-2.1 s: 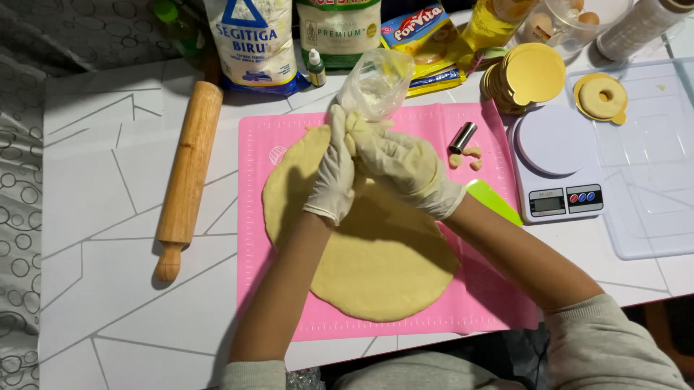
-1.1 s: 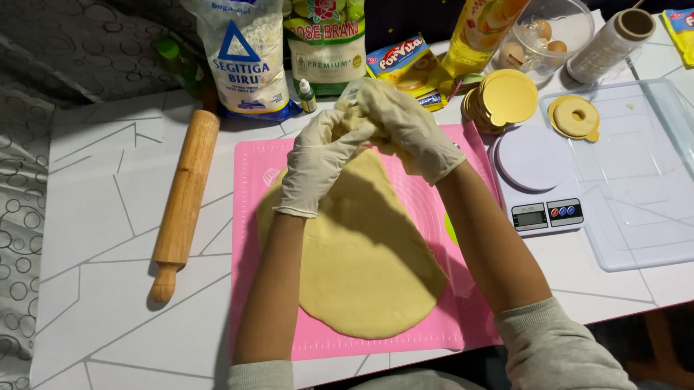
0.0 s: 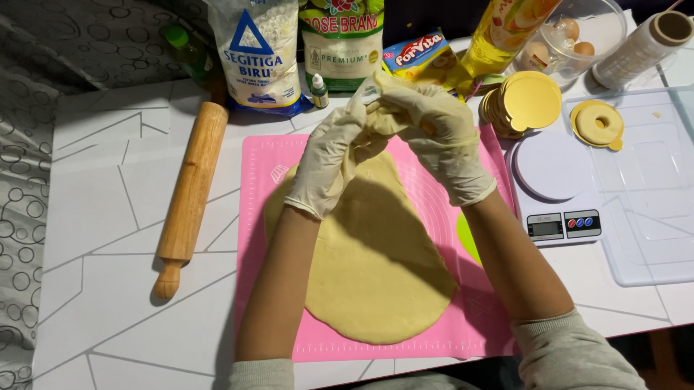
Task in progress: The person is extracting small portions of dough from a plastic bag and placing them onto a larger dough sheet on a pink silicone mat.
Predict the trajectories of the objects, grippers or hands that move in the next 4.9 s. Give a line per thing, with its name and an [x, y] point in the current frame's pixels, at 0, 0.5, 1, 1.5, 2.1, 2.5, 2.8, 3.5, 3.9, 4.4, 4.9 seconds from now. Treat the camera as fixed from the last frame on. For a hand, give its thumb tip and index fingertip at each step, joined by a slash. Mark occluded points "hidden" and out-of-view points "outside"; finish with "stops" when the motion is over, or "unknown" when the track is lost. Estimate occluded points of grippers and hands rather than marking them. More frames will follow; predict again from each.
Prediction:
small lump of dough: [380, 117] [357, 105] [397, 124] [394, 127] [390, 130] [387, 133] [393, 124] [428, 131] [388, 129] [373, 129] [338, 140]
left hand: [368, 114]/[386, 113] [349, 113]/[354, 86] [384, 129]/[392, 120] [362, 115]/[366, 125] [364, 103]/[387, 98] [356, 105]/[376, 112] [382, 114]/[396, 113] [321, 96]/[362, 88] [329, 107]/[365, 112] [349, 100]/[363, 112] [315, 102]/[353, 93]
right hand: [389, 112]/[386, 91] [369, 136]/[352, 90] [391, 116]/[389, 102] [388, 219]/[383, 188] [367, 143]/[366, 105] [384, 143]/[382, 118] [396, 119]/[396, 109] [436, 81]/[412, 117] [386, 94]/[383, 99] [395, 84]/[376, 104] [414, 85]/[405, 79]

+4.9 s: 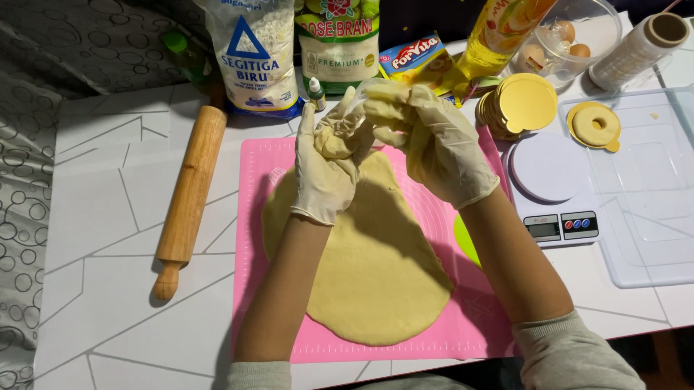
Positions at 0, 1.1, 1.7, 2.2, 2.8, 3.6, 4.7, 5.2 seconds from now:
small lump of dough: [334, 143] [331, 159] [345, 156] [363, 140] [416, 137] [380, 137] [340, 129] [338, 144]
left hand: [311, 105]/[348, 96] [316, 108]/[329, 156] [330, 107]/[363, 111] [344, 127]/[354, 116] [337, 106]/[373, 97] [346, 118]/[375, 112] [326, 121]/[335, 94] [323, 92]/[356, 110]
right hand: [406, 89]/[397, 83] [382, 116]/[411, 131] [388, 103]/[377, 129] [366, 142]/[346, 111] [427, 83]/[409, 121] [401, 90]/[385, 110] [411, 95]/[397, 92] [410, 95]/[399, 97]

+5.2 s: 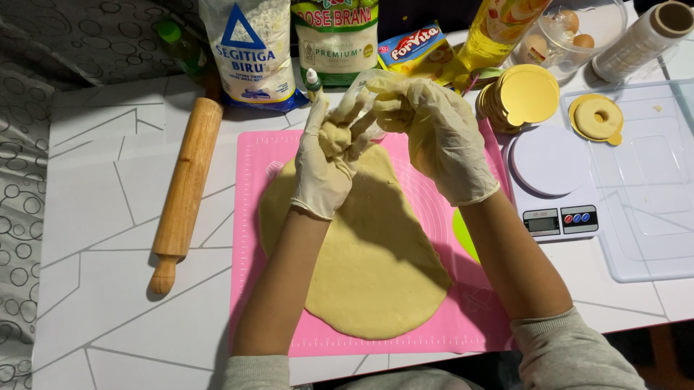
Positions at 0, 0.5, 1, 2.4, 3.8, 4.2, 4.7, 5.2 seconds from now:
small lump of dough: [335, 138] [367, 121] [406, 129] [320, 140] [388, 133] [404, 129] [404, 146] [322, 141]
left hand: [320, 84]/[354, 103] [363, 119]/[355, 85] [306, 102]/[333, 84] [298, 102]/[313, 148] [295, 105]/[331, 80] [293, 104]/[326, 83] [317, 111]/[341, 95] [294, 95]/[332, 110]
right hand: [409, 87]/[398, 89] [382, 95]/[367, 102] [415, 79]/[416, 122] [435, 76]/[401, 72] [400, 99]/[372, 99] [413, 86]/[408, 125] [402, 85]/[384, 123] [407, 87]/[378, 68]

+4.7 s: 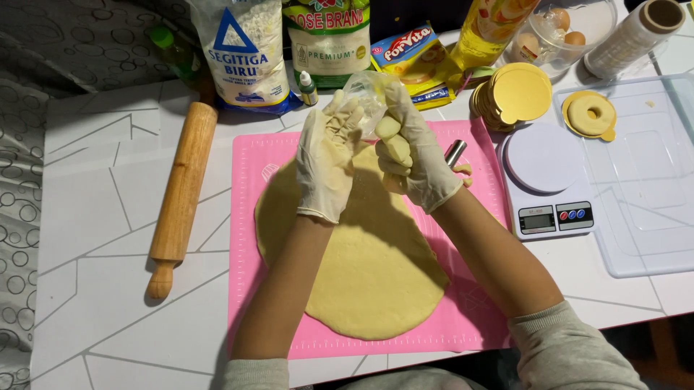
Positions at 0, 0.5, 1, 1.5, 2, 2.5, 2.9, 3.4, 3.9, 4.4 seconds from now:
small lump of dough: [397, 146] [316, 143] [316, 148] [380, 138] [388, 145] [333, 134] [318, 146] [375, 139] [391, 140] [320, 147]
left hand: [311, 113]/[335, 96] [287, 97]/[325, 112] [293, 104]/[324, 142] [329, 103]/[345, 98] [309, 108]/[328, 84] [313, 103]/[342, 92] [297, 97]/[307, 135] [289, 119]/[315, 116] [304, 106]/[329, 92] [292, 99]/[314, 127]
right hand: [394, 86]/[377, 124] [398, 88]/[370, 70] [387, 90]/[366, 81] [386, 97]/[347, 106] [391, 96]/[361, 126] [382, 109]/[365, 77] [399, 95]/[370, 86] [378, 95]/[358, 106] [392, 89]/[394, 142] [382, 105]/[360, 92]

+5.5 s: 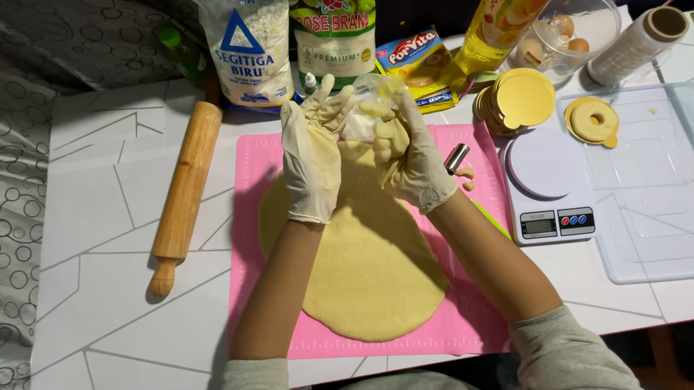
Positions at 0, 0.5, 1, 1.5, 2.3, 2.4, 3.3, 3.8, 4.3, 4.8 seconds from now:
small lump of dough: [395, 135] [369, 128] [317, 149] [370, 148] [399, 140] [371, 134] [366, 144] [394, 143] [365, 129] [321, 145]
left hand: [285, 100]/[325, 82] [314, 114]/[341, 101] [290, 116]/[327, 127] [322, 113]/[327, 109] [323, 114]/[345, 101] [335, 107]/[350, 101] [350, 116]/[357, 119] [304, 100]/[348, 89] [329, 102]/[362, 95] [295, 105]/[333, 99]
right hand: [400, 99]/[370, 108] [398, 83]/[360, 90] [411, 92]/[383, 80] [368, 114]/[351, 115] [419, 89]/[375, 124] [366, 113]/[384, 94] [377, 112]/[356, 117] [404, 88]/[371, 108] [407, 85]/[353, 97] [396, 84]/[361, 86]

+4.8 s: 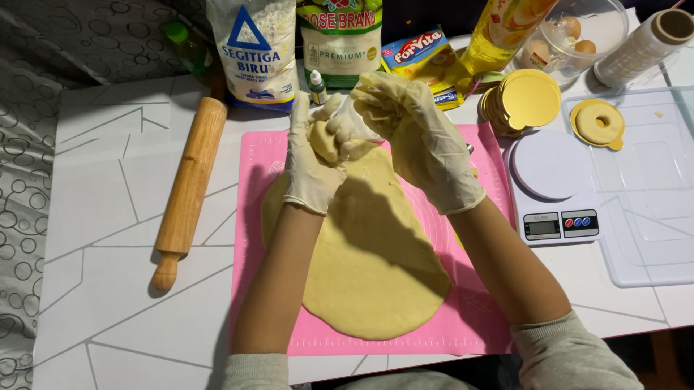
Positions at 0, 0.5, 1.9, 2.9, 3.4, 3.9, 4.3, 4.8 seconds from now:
small lump of dough: [324, 141] [388, 139] [324, 147] [395, 146] [320, 147] [342, 142] [396, 152] [405, 136]
left hand: [299, 100]/[337, 96] [312, 98]/[339, 104] [300, 103]/[316, 149] [322, 109]/[332, 90] [285, 106]/[323, 119] [293, 106]/[331, 121] [296, 102]/[329, 82] [322, 105]/[350, 90]
right hand: [402, 81]/[366, 82] [393, 97]/[368, 114] [393, 89]/[360, 90] [403, 88]/[365, 106] [402, 78]/[378, 67] [363, 90]/[329, 104] [411, 99]/[377, 132] [435, 82]/[384, 111]

